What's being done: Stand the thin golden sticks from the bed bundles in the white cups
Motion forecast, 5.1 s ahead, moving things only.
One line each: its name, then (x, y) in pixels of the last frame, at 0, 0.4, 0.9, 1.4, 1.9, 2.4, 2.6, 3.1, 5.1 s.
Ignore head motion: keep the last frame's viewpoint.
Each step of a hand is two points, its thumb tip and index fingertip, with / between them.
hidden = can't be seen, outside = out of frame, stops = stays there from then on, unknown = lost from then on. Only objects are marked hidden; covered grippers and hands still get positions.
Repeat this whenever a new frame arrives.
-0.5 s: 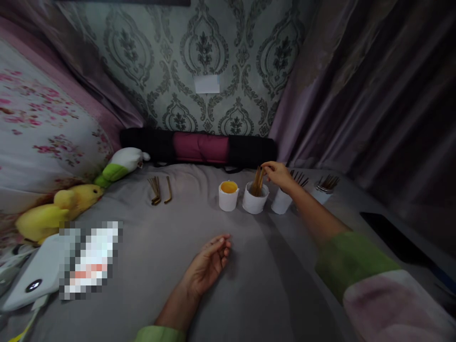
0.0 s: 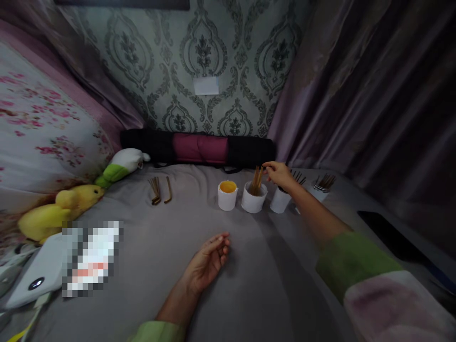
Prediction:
left hand: (223, 239)/(227, 234) (223, 239)/(227, 234) (222, 239)/(226, 235) (221, 238)/(225, 234) (221, 238)/(224, 235) (221, 238)/(224, 236) (220, 238)/(223, 236) (215, 231)/(216, 230) (172, 193)/(173, 193)
right hand: (267, 168)/(262, 165) (270, 166)/(265, 164) (269, 166)/(264, 165) (265, 170)/(261, 169) (259, 178)/(256, 180) (250, 194)/(248, 199) (240, 209)/(238, 217) (238, 222)/(234, 232) (238, 223)/(235, 233)

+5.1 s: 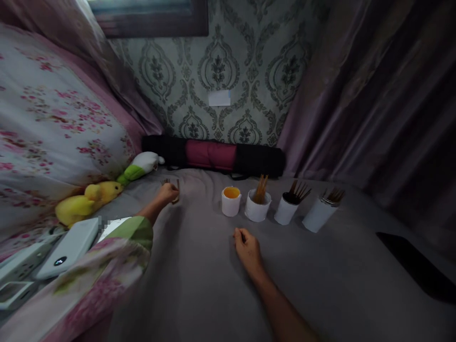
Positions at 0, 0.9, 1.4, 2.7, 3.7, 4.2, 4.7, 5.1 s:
left hand: (178, 195)/(179, 194) (178, 197)/(179, 199) (179, 199)/(179, 200) (176, 200)/(176, 198) (176, 199)/(176, 198) (176, 198)/(177, 198) (181, 195)/(182, 196) (188, 202)/(189, 201)

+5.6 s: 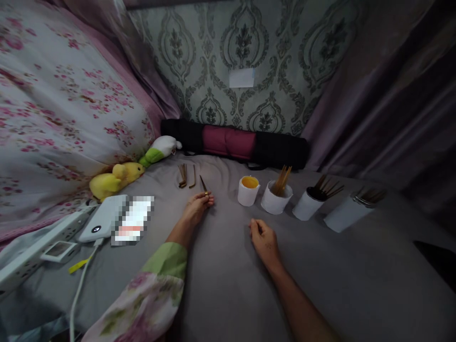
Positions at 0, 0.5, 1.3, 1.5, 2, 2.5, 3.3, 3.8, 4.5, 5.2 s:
thin golden stick: (204, 185) (214, 193) (222, 201) (224, 205) (225, 197) (231, 196) (247, 207) (251, 217) (259, 218) (265, 216)
left hand: (210, 197)/(211, 193) (221, 208)/(223, 204) (231, 223)/(234, 217) (232, 223)/(235, 217) (233, 226)/(237, 219) (233, 228)/(239, 218) (234, 234)/(243, 225) (236, 236)/(245, 228) (237, 236)/(243, 231) (237, 233)/(242, 230)

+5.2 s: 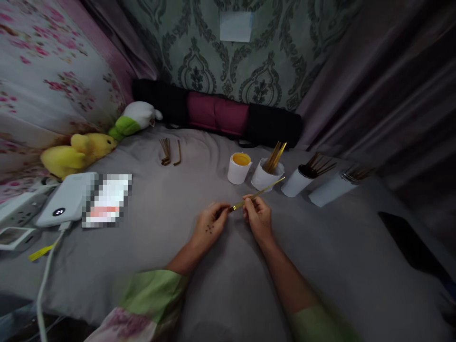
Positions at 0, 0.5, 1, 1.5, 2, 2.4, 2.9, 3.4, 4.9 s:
thin golden stick: (257, 194) (254, 194) (254, 195) (253, 196) (252, 197) (253, 196) (256, 198) (256, 198) (289, 154)
left hand: (228, 210)/(232, 208) (231, 207)/(234, 209) (233, 214)/(238, 213) (235, 216)/(238, 214) (235, 216)/(238, 214) (235, 216)/(238, 214) (235, 217)/(237, 214) (234, 215)/(237, 213) (227, 210)/(233, 207)
right hand: (247, 199)/(243, 199) (246, 200)/(242, 200) (247, 200)/(243, 201) (252, 195)/(247, 196) (267, 180)/(259, 183) (280, 172)/(273, 174) (285, 175)/(279, 180) (284, 174)/(279, 180) (316, 122)/(311, 130)

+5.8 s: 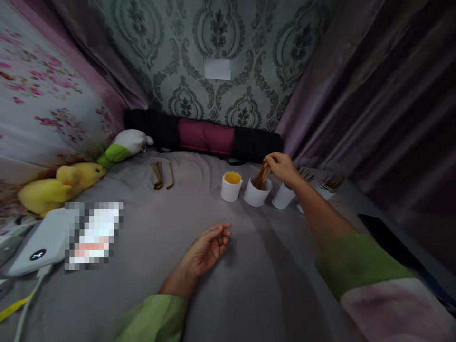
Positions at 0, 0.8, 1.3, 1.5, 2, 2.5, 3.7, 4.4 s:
right hand: (266, 157)/(263, 161) (262, 158)/(259, 161) (261, 158)/(259, 159) (261, 159)/(259, 159) (264, 159)/(261, 157) (260, 169)/(255, 170) (233, 209)/(229, 216) (232, 211)/(228, 217)

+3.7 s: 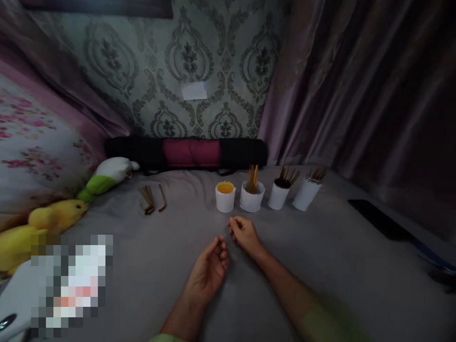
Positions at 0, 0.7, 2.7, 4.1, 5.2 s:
left hand: (220, 240)/(223, 239) (222, 239)/(224, 239) (167, 207)/(167, 205) stops

